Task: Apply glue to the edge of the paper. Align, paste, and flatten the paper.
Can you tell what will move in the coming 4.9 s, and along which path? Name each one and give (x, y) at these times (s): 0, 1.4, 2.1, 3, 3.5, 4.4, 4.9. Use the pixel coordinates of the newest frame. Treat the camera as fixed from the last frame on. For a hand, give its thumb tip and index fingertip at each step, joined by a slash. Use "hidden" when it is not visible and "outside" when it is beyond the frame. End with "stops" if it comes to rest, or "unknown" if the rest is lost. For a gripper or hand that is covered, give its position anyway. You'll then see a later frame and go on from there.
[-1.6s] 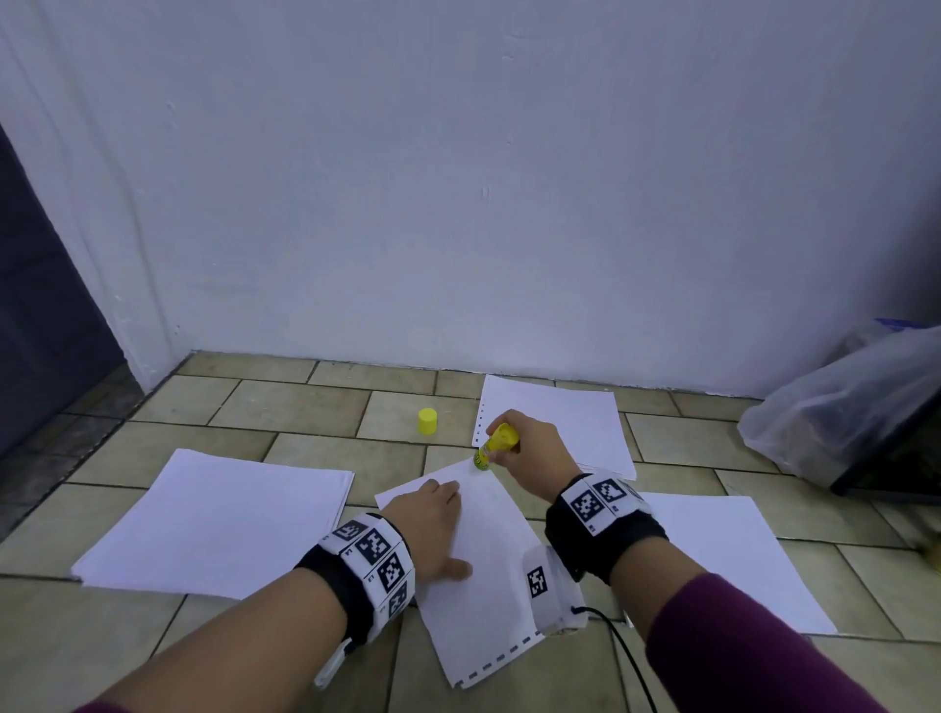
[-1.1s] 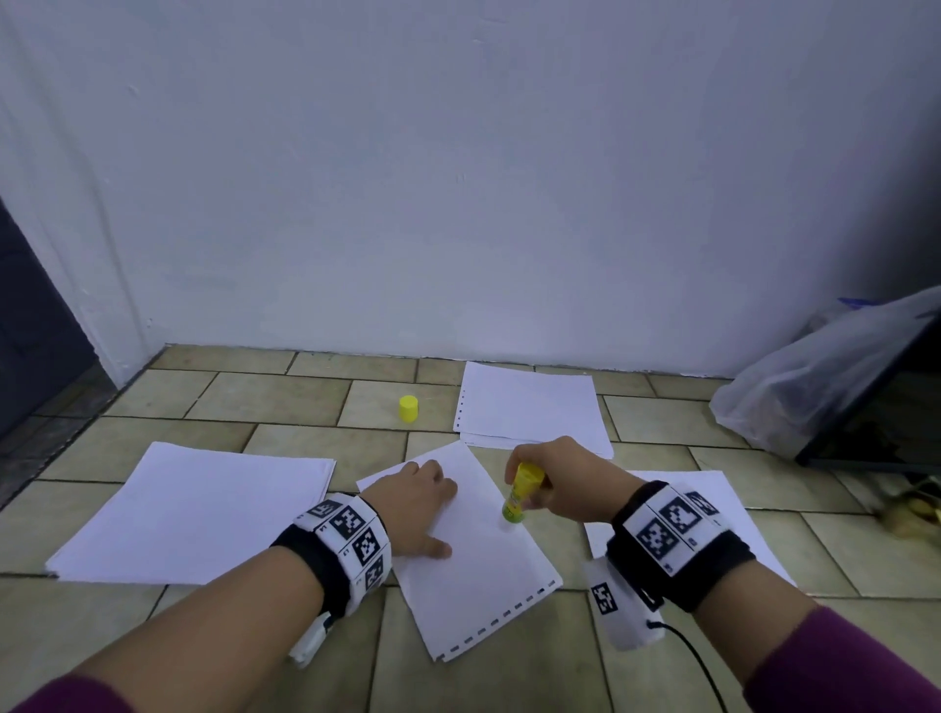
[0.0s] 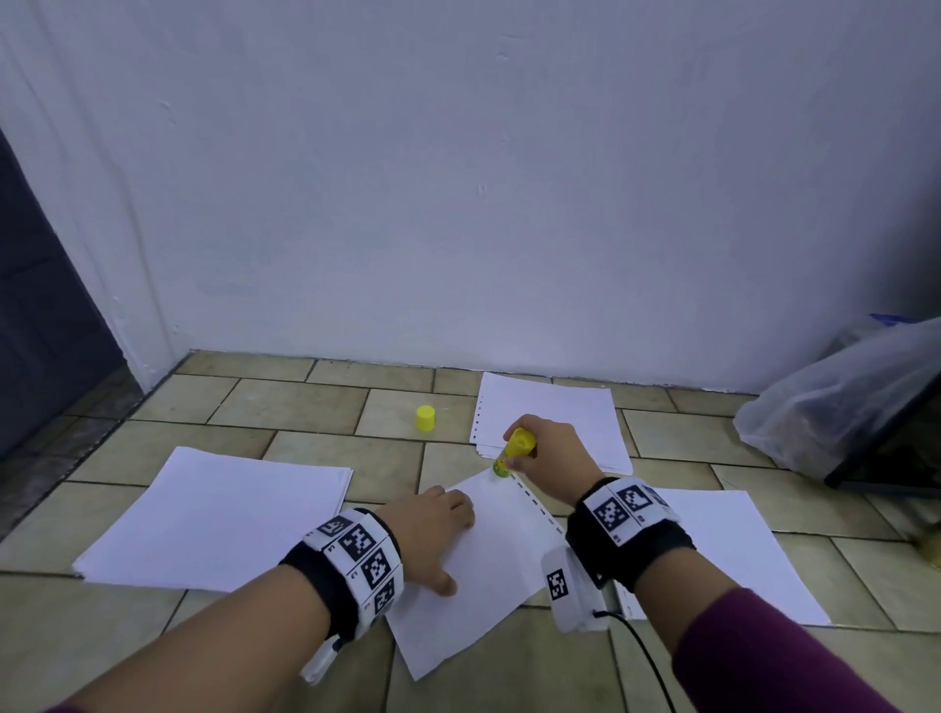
yellow glue stick: (513, 451) (495, 456) (563, 529) (460, 426) stops
white perforated paper sheet: (468, 566) (479, 568) (485, 567) (458, 537) (460, 584) stops
white perforated paper sheet: (720, 550) (720, 550) (720, 550) (720, 550) (720, 550) (710, 563) (692, 530)
left hand: (462, 583)/(475, 514) (459, 574)/(451, 509) (424, 541)/(457, 502) (434, 566)/(429, 484) (433, 566)/(429, 483) (409, 566)/(423, 495) (417, 562)/(429, 489)
right hand: (509, 457)/(507, 440) (491, 463)/(490, 444) (557, 538)/(544, 515) (454, 443)/(464, 416) (442, 453)/(465, 412) (643, 567)/(652, 530) (610, 495)/(613, 505)

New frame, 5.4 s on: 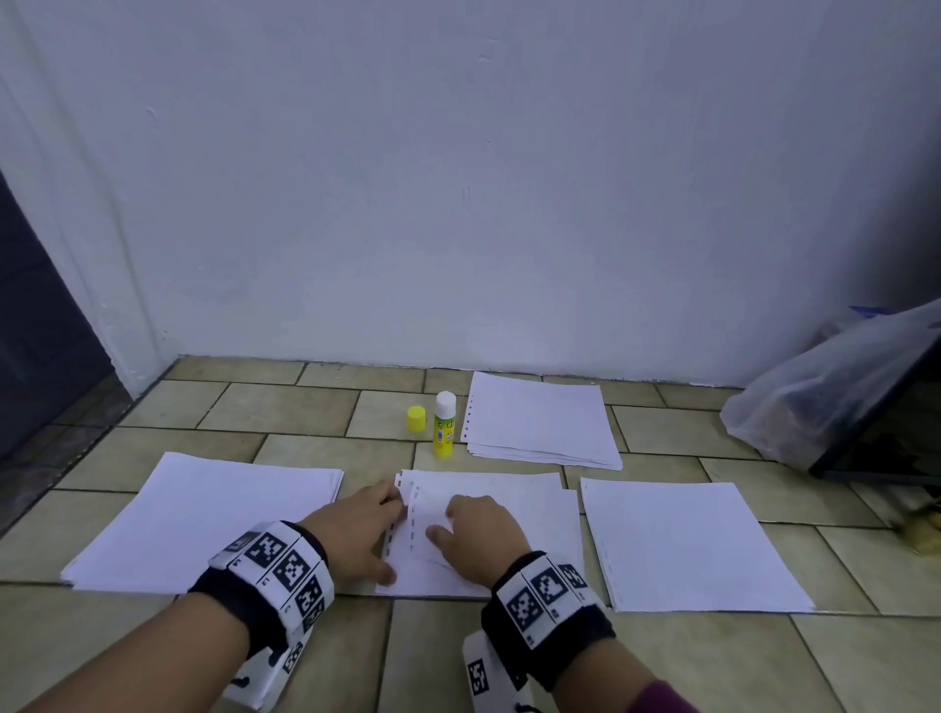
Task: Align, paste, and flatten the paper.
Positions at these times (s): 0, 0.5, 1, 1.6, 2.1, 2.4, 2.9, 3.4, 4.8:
white perforated paper sheet: (493, 538) (489, 518) (491, 518) (488, 518) (485, 518) (482, 521) (481, 524) (476, 532) (479, 534)
left hand: (405, 570)/(409, 508) (405, 572)/(414, 506) (404, 570)/(412, 498) (404, 572)/(419, 494) (398, 571)/(400, 512) (395, 575)/(396, 521) (396, 576)/(397, 519) (369, 528)/(384, 526) (406, 556)/(407, 487)
right hand: (431, 522)/(452, 512) (426, 514)/(443, 498) (422, 518)/(436, 488) (420, 520)/(432, 499) (420, 526)/(431, 503) (415, 534)/(430, 517) (411, 543)/(431, 519) (424, 564)/(430, 517) (524, 535)/(543, 485)

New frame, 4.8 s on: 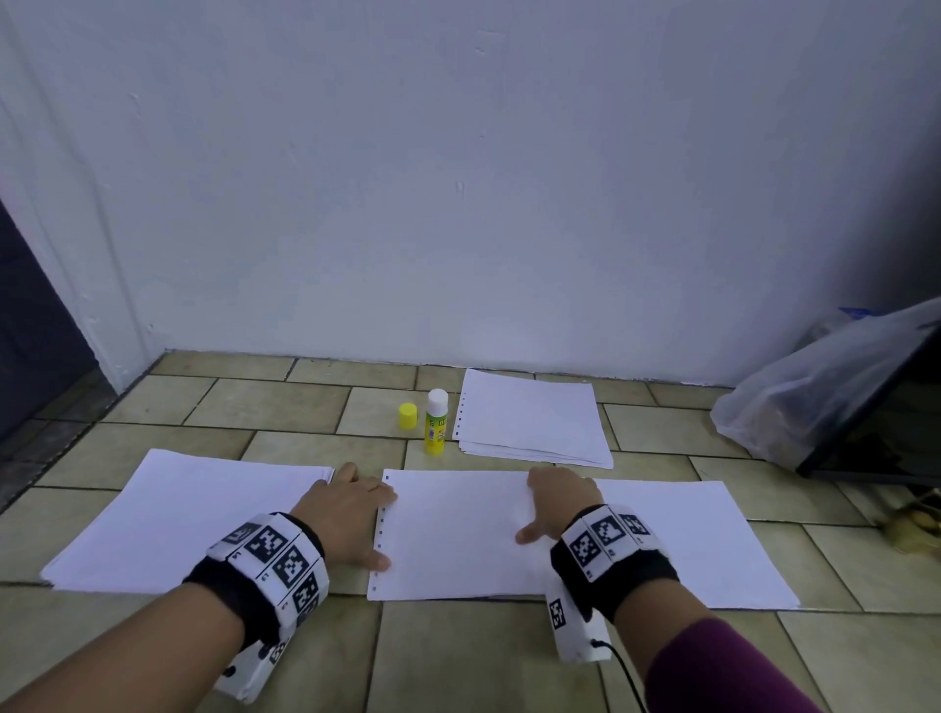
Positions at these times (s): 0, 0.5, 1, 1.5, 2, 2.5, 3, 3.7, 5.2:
white perforated paper sheet: (470, 532) (467, 598) (465, 587) (466, 584) (471, 566) (470, 540) (460, 541) (478, 588) (458, 543)
left hand: (397, 555)/(398, 486) (447, 575)/(450, 524) (425, 567)/(417, 483) (427, 555)/(410, 491) (414, 578)/(413, 516) (407, 577)/(386, 487) (406, 577)/(389, 487) (434, 573)/(431, 537) (396, 572)/(396, 479)
right hand: (515, 533)/(534, 483) (470, 540)/(480, 499) (431, 553)/(411, 484) (466, 544)/(491, 489) (429, 556)/(434, 519) (419, 542)/(404, 483) (504, 524)/(518, 478) (446, 560)/(454, 500) (478, 557)/(489, 478)

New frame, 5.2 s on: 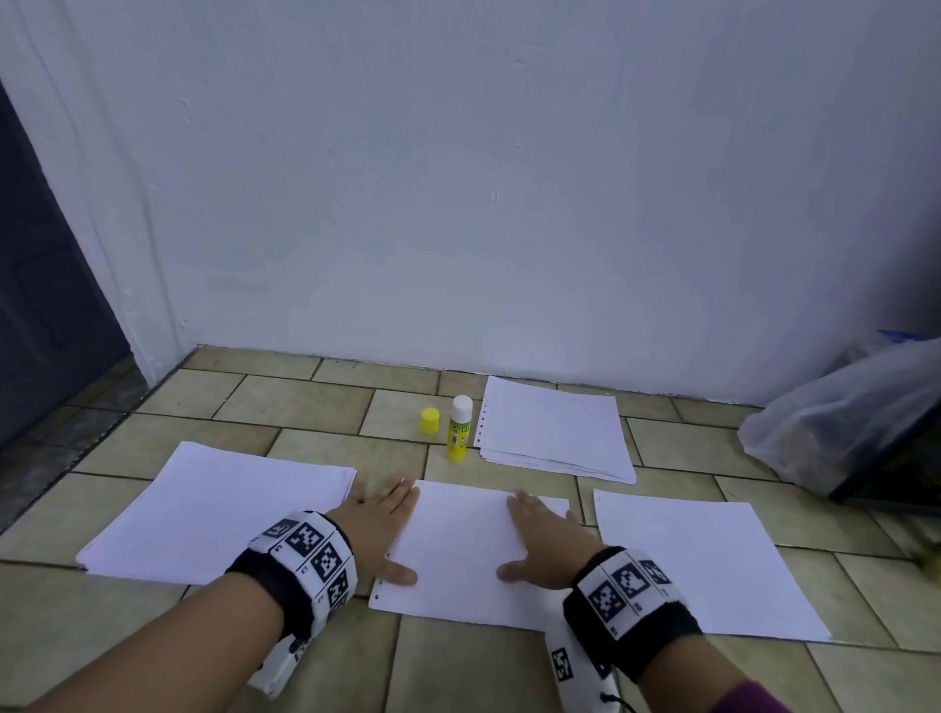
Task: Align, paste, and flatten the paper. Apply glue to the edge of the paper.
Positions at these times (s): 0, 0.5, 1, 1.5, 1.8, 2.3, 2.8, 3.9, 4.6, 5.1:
white perforated paper sheet: (478, 551) (481, 551) (495, 544) (613, 395) (573, 364) (550, 424) stops
white perforated paper sheet: (223, 510) (223, 510) (223, 510) (223, 510) (223, 510) (223, 510) (223, 510) (225, 514) (410, 534) (426, 547)
left hand: (414, 576)/(417, 483) (418, 574)/(411, 483) (436, 581)/(411, 485) (414, 570)/(414, 480) (410, 574)/(422, 479) (408, 578)/(423, 482) (408, 577)/(422, 483) (314, 564)/(292, 476) (492, 568)/(474, 544) (443, 571)/(469, 514)
right hand: (497, 567)/(509, 487) (522, 580)/(554, 465) (559, 580)/(540, 551) (694, 450)/(671, 409) (627, 385)/(610, 366) (612, 440)/(589, 439) (599, 439)/(598, 416) (571, 630)/(596, 504) (623, 543)/(595, 512) (612, 542)/(601, 530)

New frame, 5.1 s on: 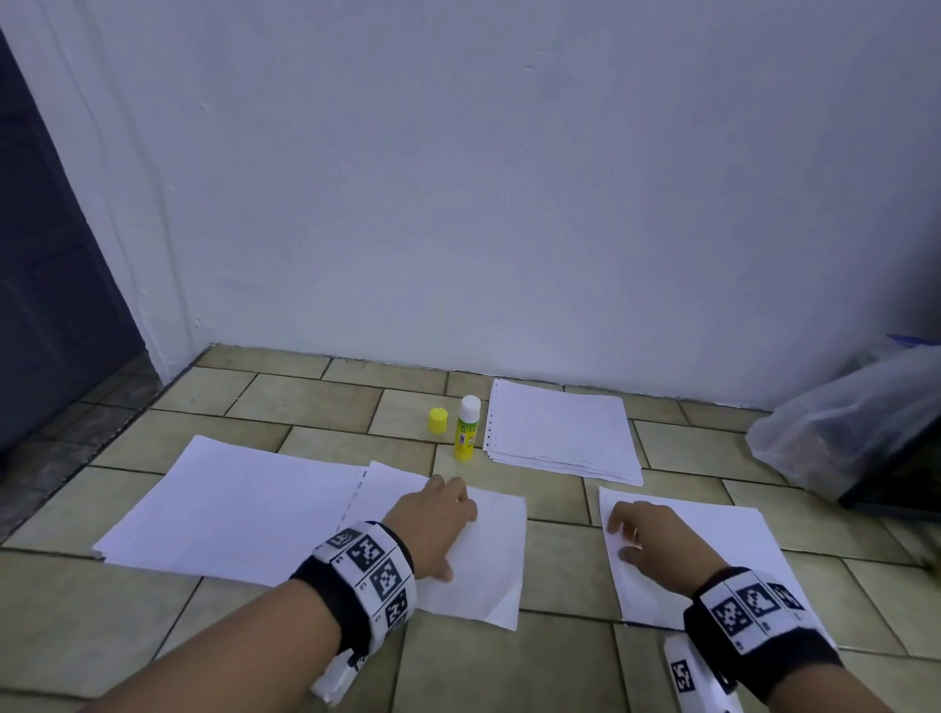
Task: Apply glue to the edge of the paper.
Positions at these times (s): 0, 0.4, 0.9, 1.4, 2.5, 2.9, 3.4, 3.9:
yellow glue stick: (468, 428) (468, 428) (492, 432) (532, 450) (569, 485) (536, 454) (509, 467) (533, 534)
white perforated paper sheet: (434, 544) (453, 546) (454, 546) (460, 558) (450, 579) (470, 563) stops
left hand: (450, 569)/(477, 513) (449, 583)/(483, 520) (451, 584)/(483, 519) (476, 587)/(474, 511) (450, 561)/(470, 511) (463, 571)/(465, 511) stops
right hand: (618, 543)/(607, 531) (529, 465)/(532, 458) (486, 433)/(493, 434) (523, 460)/(528, 444) (559, 489)/(573, 468) (530, 449)/(545, 439) (513, 475)/(508, 451) (531, 538)/(523, 510)

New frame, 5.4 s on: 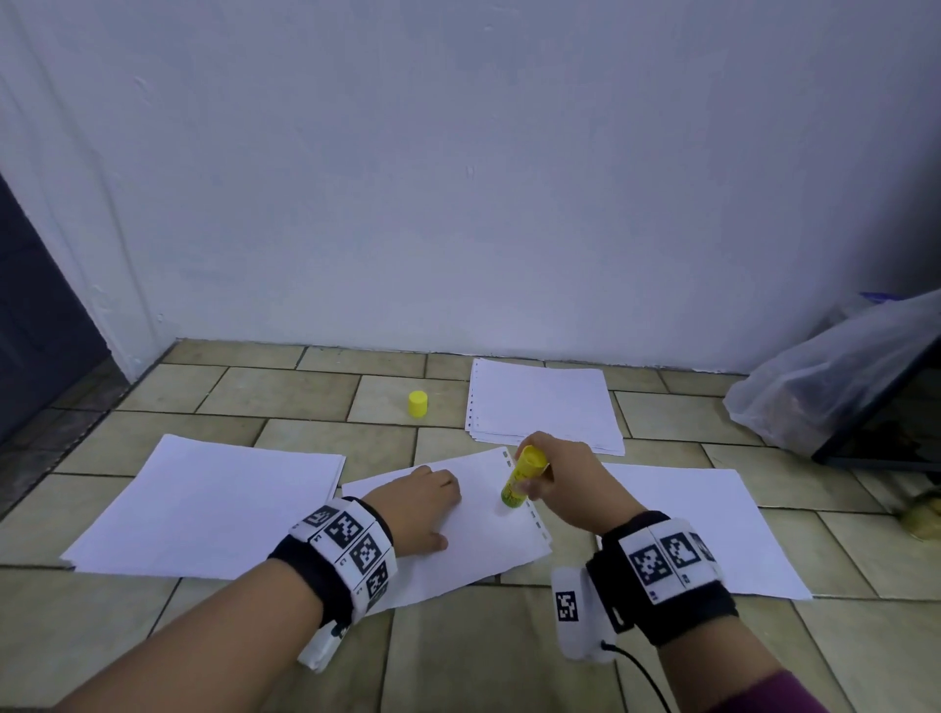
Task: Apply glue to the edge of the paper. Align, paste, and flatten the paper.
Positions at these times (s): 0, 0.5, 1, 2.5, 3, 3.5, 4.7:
yellow glue stick: (523, 476) (558, 469) (509, 450) (502, 407) (444, 413) stops
white perforated paper sheet: (447, 526) (448, 560) (451, 548) (463, 513) (442, 516) stops
white perforated paper sheet: (698, 522) (698, 522) (698, 522) (698, 522) (698, 522) (698, 522) (542, 514)
left hand: (452, 536)/(462, 492) (448, 550)/(451, 500) (455, 548)/(452, 491) (429, 538)/(428, 480) (429, 537)/(428, 477) (425, 530)/(432, 472) (429, 561)/(434, 480)
right hand: (521, 480)/(516, 458) (552, 470)/(558, 456) (504, 451)/(512, 432) (502, 410)/(491, 407) (442, 428)/(445, 405) (558, 433)/(568, 420) (487, 507)/(485, 484)

